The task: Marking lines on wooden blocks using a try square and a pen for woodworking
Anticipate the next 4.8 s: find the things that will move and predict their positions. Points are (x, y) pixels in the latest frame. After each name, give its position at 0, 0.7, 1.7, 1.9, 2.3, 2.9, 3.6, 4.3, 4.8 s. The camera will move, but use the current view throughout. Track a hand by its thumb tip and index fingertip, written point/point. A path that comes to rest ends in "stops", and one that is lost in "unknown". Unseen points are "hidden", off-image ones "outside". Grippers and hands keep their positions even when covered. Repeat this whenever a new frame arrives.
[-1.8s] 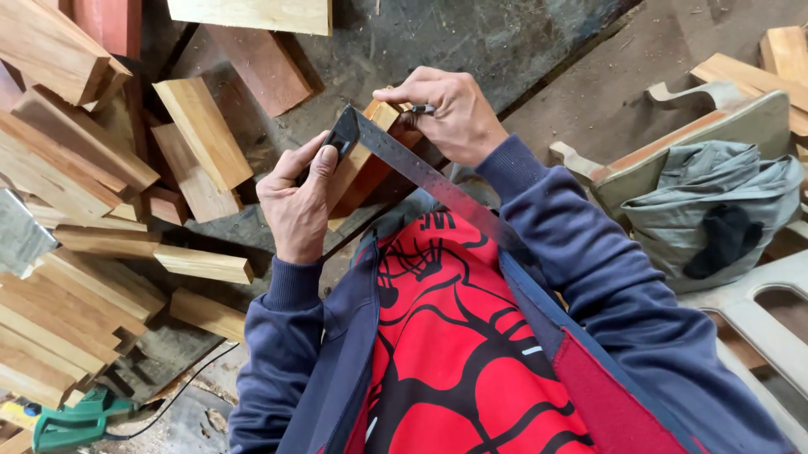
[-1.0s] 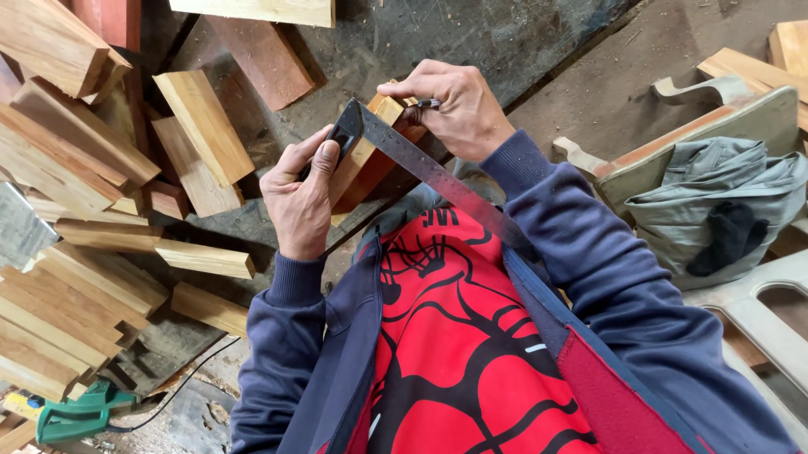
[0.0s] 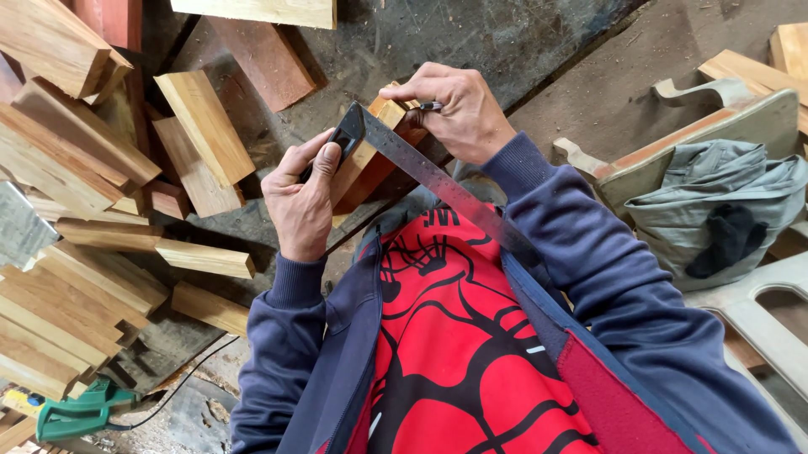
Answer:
metal try square with black handle: (405, 156) (402, 156) (369, 165) (371, 163) (370, 164) (370, 165) outside (376, 133) (383, 118)
silver and black pen: (428, 106) (431, 98) (409, 156) (416, 162) (404, 156) (447, 156) (592, 124) (448, 168) (450, 118)
pale wooden block: (361, 153) (364, 148) (332, 171) (335, 169) (333, 167) (332, 165) (346, 187) (338, 157) (332, 135)
left hand: (333, 146)/(331, 131) (336, 146)/(329, 132) (310, 152)/(304, 138) (312, 151)/(304, 137) (310, 152)/(304, 137) (308, 153)/(307, 140) (349, 232)/(339, 183) (325, 139)/(309, 116) (326, 101)/(320, 97)
right hand: (416, 108)/(381, 92) (422, 99)/(392, 74) (381, 145)/(377, 143) (386, 152)/(381, 151) (381, 150)/(370, 143) (404, 134)/(408, 147) (538, 92)/(518, 113) (416, 154)/(419, 181) (423, 114)/(435, 153)

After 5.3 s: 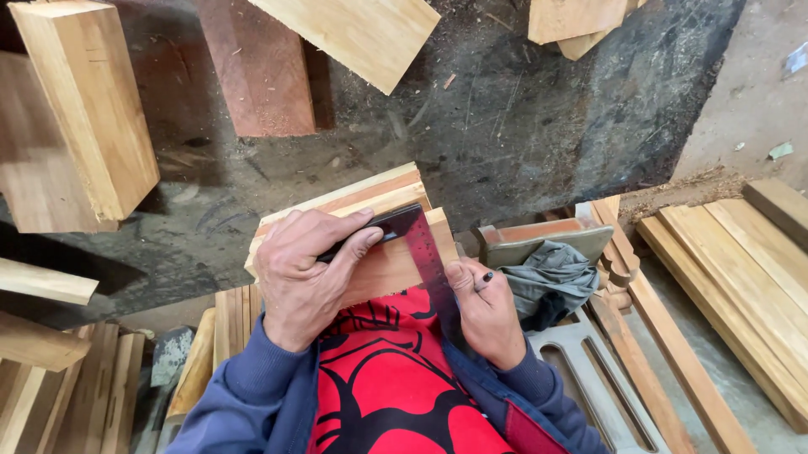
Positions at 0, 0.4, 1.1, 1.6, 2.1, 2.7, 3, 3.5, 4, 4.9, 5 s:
metal try square with black handle: (427, 255) (427, 256) (426, 257) (426, 265) (423, 265) (426, 268) (425, 266) (445, 287) (713, 389) (364, 226) (359, 215)
silver and black pen: (481, 281) (480, 284) (479, 283) (541, 296) (469, 293) (498, 330) (494, 330) (586, 420) (522, 356) (460, 292) (454, 283)
pale wooden block: (374, 266) (375, 267) (374, 268) (372, 275) (368, 277) (375, 278) (375, 279) (390, 307) (402, 301) (346, 345) (359, 342)
left hand: (374, 228)/(373, 215) (374, 226)/(376, 214) (375, 225)/(375, 215) (373, 229)/(367, 217) (371, 231)/(366, 218) (374, 230)/(367, 218) (372, 231)/(367, 219) (367, 278)/(363, 268) (408, 341)/(450, 262) (384, 379)/(349, 361) (405, 383)/(367, 346)
right hand: (451, 254)/(459, 299) (455, 260)/(463, 301) (453, 260)/(460, 301) (507, 262)/(499, 256) (440, 275)/(445, 262) (469, 301)/(468, 298) (464, 302)/(463, 299) (547, 383)/(517, 372) outside/(613, 426) (413, 289)/(421, 272) (404, 282)/(411, 266)

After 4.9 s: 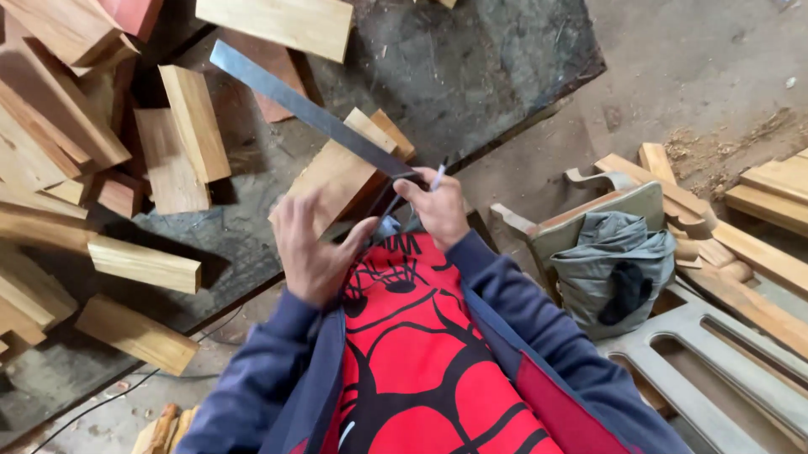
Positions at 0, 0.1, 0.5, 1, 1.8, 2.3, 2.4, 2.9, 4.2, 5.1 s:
metal try square with black handle: (341, 132) (336, 127) (328, 121) stops
silver and black pen: (437, 179) (431, 175) (420, 173) (419, 171) (419, 172) (419, 173) (419, 172) (418, 172) (393, 136) (478, 101)
pale wooden block: (328, 179) (336, 175) (335, 164) (338, 158) (340, 158) (342, 158) (343, 156) (343, 156) (311, 175) (315, 170)
left hand: (372, 221)/(334, 193) (388, 218)/(333, 159) (387, 194)/(372, 153) (388, 190)/(374, 151) (390, 191)/(376, 151) (390, 190)/(377, 151) (391, 190)/(377, 151) (391, 186)/(378, 148) (367, 191)/(350, 157) (370, 192)/(353, 157)
right hand: (396, 181)/(401, 172) (389, 179)/(393, 171) (384, 176)/(383, 174) (382, 173)/(381, 170) (385, 171)/(382, 169) (385, 171)/(382, 169) (385, 171)/(382, 169) (385, 172)/(382, 169) (368, 136)/(363, 134) (401, 151)/(403, 169)

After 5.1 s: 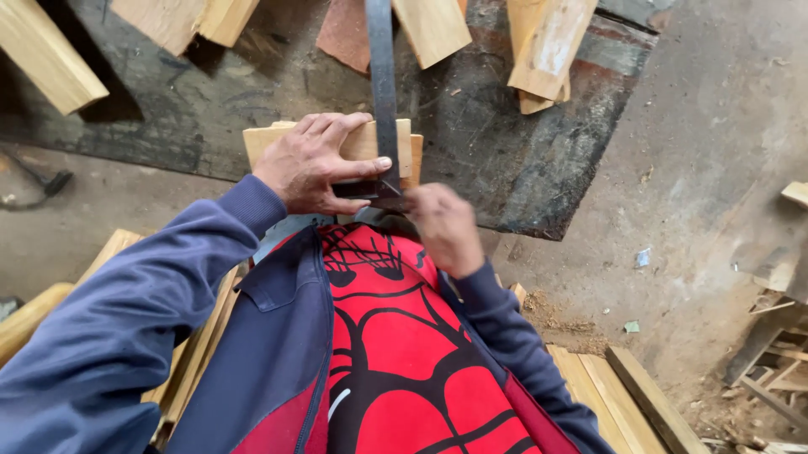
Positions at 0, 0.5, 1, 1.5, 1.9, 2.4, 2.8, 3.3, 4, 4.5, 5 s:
metal try square with black handle: (385, 107) (512, 129) (481, 133) (486, 141) (486, 141) (486, 141) (486, 141) (486, 141) (486, 141) (479, 133) (521, 237)
silver and black pen: (497, 207) (518, 213) (525, 194) (427, 258) (589, 179) (746, 5) outside outside (518, 198) (495, 182) (498, 303)
pale wooden block: (347, 148) (351, 148) (293, 103) (336, 238) (582, 113) outside outside outside hidden hidden hidden
orange-brown wooden block: (415, 158) (415, 158) (415, 158) (415, 158) (415, 158) (415, 158) (415, 158) (415, 158) (415, 158) (360, 159) (357, 161)
left hand: (369, 202)/(384, 165) (302, 195)/(309, 119) (221, 129)/(277, 151) (298, 170)/(301, 206) outside outside outside outside outside (320, 179)/(335, 131) (316, 178)/(329, 139)
right hand: (423, 196)/(408, 206) (501, 205)/(492, 209) (501, 192)/(518, 203) (387, 273)/(440, 190) (545, 177)/(577, 168) outside/(740, 10) outside outside (503, 199)/(518, 189) (480, 182)/(505, 185) (471, 280)/(477, 282)

